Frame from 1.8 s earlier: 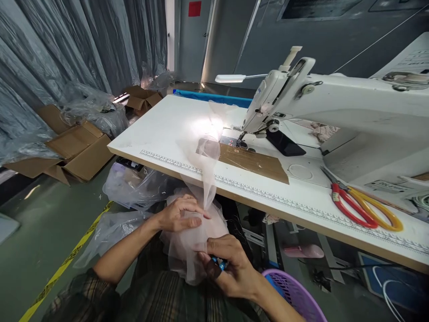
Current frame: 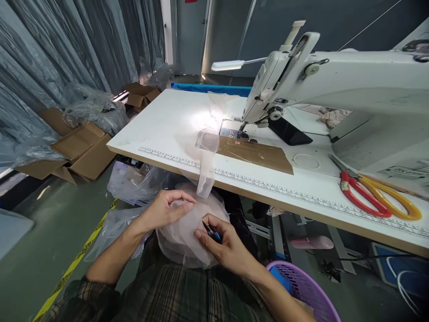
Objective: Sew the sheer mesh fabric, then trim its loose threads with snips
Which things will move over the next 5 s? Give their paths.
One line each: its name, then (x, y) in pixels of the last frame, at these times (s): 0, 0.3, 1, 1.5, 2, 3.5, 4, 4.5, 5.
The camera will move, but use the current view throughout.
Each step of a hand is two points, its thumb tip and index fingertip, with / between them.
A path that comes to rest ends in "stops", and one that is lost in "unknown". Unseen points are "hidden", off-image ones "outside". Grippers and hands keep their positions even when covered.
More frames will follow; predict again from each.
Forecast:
sheer pale pink mesh fabric: (190, 222) (204, 216) (199, 199) (196, 207) (199, 217) (193, 222) (192, 220) (204, 219) (202, 198)
blue-handled thread snips: (212, 233) (234, 233) (222, 187) (217, 254) (221, 250) (198, 205) (212, 218) (232, 231) (223, 193)
left hand: (194, 203)/(195, 201) (206, 256)/(216, 222) (214, 241)/(224, 224) (182, 194)/(188, 191) (201, 206)/(205, 206) (195, 205)/(195, 210) (196, 202)/(189, 207) (205, 208)/(206, 202) (213, 245)/(222, 221)
right hand: (195, 227)/(201, 234) (220, 222)/(223, 224) (205, 183)/(207, 193) (199, 250)/(211, 265) (210, 252)/(212, 257) (198, 200)/(200, 214) (198, 216)/(199, 216) (222, 223)/(218, 219) (209, 186)/(208, 193)

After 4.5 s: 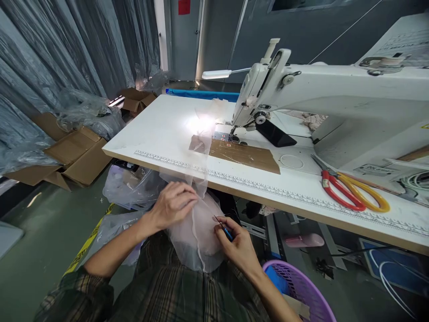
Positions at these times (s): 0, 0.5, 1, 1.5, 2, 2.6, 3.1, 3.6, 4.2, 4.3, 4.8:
sheer pale pink mesh fabric: (198, 219) (197, 199) (195, 217) (193, 227) (188, 227) (185, 223) (185, 225) (201, 216) (196, 205) (191, 205) (193, 222)
blue-handled thread snips: (225, 230) (215, 193) (211, 248) (214, 250) (215, 238) (199, 202) (197, 208) (232, 223) (218, 214) (213, 234) (213, 248)
left hand: (199, 208)/(200, 202) (208, 244)/(216, 220) (194, 202)/(202, 200) (198, 219)/(196, 220) (195, 211)/(194, 211) (191, 204)/(191, 208) (193, 205)/(193, 210) (205, 255)/(212, 220) (180, 209)/(187, 201) (178, 201)/(185, 195) (197, 208)/(202, 213)
right hand: (215, 222)/(213, 219) (203, 187)/(202, 193) (194, 246)/(189, 251) (204, 253)/(197, 257) (201, 233)/(200, 240) (198, 198)/(196, 212) (196, 206)/(195, 218) (218, 215)/(220, 219) (198, 210)/(202, 218) (194, 229)/(200, 236) (197, 251)/(206, 256)

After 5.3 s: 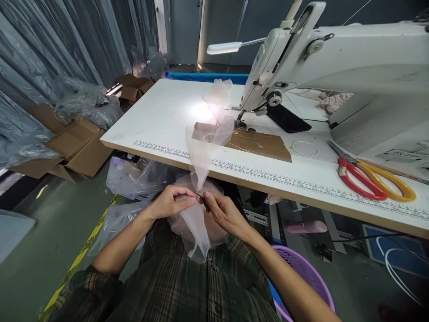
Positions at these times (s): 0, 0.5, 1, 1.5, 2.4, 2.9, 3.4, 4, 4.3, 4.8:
sheer pale pink mesh fabric: (194, 216) (194, 217) (201, 211) (205, 192) (202, 212) (194, 218) (191, 214) (194, 215) (199, 207) (196, 200)
blue-handled thread snips: (203, 199) (201, 199) (228, 219) (228, 185) (221, 245) (204, 205) (200, 199) (215, 217) (232, 218) (235, 205)
left hand: (197, 200)/(201, 202) (197, 199)/(199, 203) (204, 200)/(204, 192) (215, 237)/(220, 206) (202, 205)/(203, 211) (196, 200)/(199, 202) (194, 197)/(197, 202) (204, 202)/(203, 204) (200, 190)/(193, 187) (182, 218)/(190, 219)
right hand: (203, 192)/(200, 208) (201, 194)/(202, 209) (213, 212)/(214, 219) (216, 176)/(214, 191) (205, 241)/(216, 253) (205, 195)/(200, 210) (200, 189)/(199, 205) (202, 212)/(207, 219) (220, 215)/(226, 216) (215, 199)/(217, 216)

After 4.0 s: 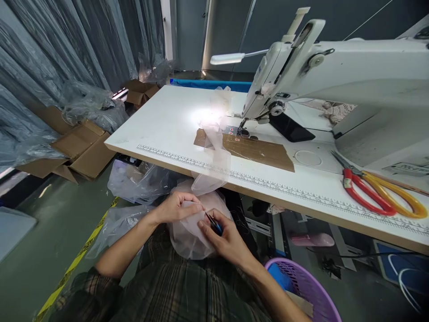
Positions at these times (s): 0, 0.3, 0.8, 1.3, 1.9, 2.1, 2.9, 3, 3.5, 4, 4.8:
sheer pale pink mesh fabric: (193, 222) (199, 214) (195, 207) (188, 217) (189, 217) (189, 217) (192, 221) (198, 218) (200, 194) (190, 203) (193, 219)
blue-handled thread snips: (214, 224) (232, 227) (235, 214) (209, 224) (201, 202) (197, 197) (216, 224) (228, 226) (221, 185) (212, 242) (206, 204)
left hand: (204, 209)/(203, 211) (201, 196)/(193, 193) (181, 225)/(188, 226) (195, 196)/(203, 197) (194, 199)/(195, 200) (194, 200)/(195, 201) (200, 202)/(204, 200) (204, 206)/(208, 198) (215, 246)/(226, 218) (184, 198)/(189, 195) (194, 206)/(200, 207)
right hand: (201, 219)/(207, 226) (220, 222)/(227, 224) (215, 207)/(216, 224) (195, 220)/(199, 234) (201, 193)/(202, 210) (196, 192)/(199, 208) (201, 219)/(205, 225) (211, 221)/(215, 231) (210, 179)/(211, 197) (200, 242)/(203, 251) (209, 197)/(202, 212)

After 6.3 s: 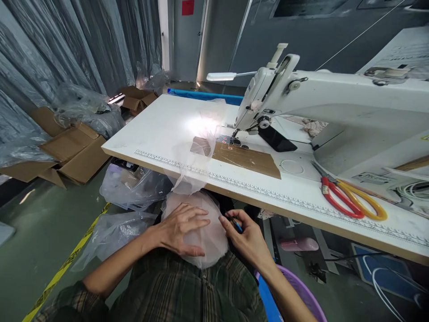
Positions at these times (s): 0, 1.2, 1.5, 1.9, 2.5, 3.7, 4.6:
sheer pale pink mesh fabric: (198, 219) (194, 228) (189, 228) (187, 227) (188, 229) (195, 210) (188, 228)
blue-handled thread snips: (234, 224) (209, 262) (208, 217) (197, 211) (207, 216) (213, 217) (201, 215)
left hand: (204, 256)/(209, 223) (202, 219)/(208, 224) (195, 216)/(197, 218) (193, 214)/(196, 218) (194, 215)/(197, 218) (186, 219)/(193, 206) (192, 213)/(195, 214)
right hand: (219, 215)/(224, 218) (195, 265)/(199, 279) (207, 219)/(199, 227) (197, 206)/(196, 221) (196, 217)/(197, 221) (195, 213)/(198, 222) (203, 206)/(197, 222)

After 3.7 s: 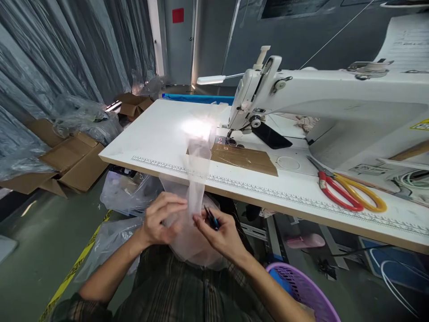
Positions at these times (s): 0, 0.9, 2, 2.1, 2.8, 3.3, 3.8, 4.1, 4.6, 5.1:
sheer pale pink mesh fabric: (193, 213) (187, 232) (196, 228) (199, 228) (192, 210) (193, 227) (195, 231) (191, 229) (187, 232) (186, 232)
blue-handled thread snips: (212, 219) (200, 218) (226, 239) (231, 235) (215, 213) (217, 261) (224, 256) (214, 244) (194, 218) (190, 216)
left hand: (184, 223)/(190, 210) (191, 216)/(195, 218) (200, 217)/(204, 210) (205, 232)/(209, 217) (189, 221)/(195, 210) (192, 219)/(202, 215) (195, 228)/(189, 230) (191, 220)/(190, 222) (186, 217)/(189, 219) (186, 214)/(188, 219)
right hand: (194, 217)/(198, 226) (201, 209)/(197, 225) (206, 234)/(213, 244) (214, 231)/(218, 239) (199, 209)/(199, 217) (200, 258)/(196, 262) (203, 254)/(207, 266) (200, 244)/(203, 255) (193, 211)/(196, 230) (191, 212)/(193, 227)

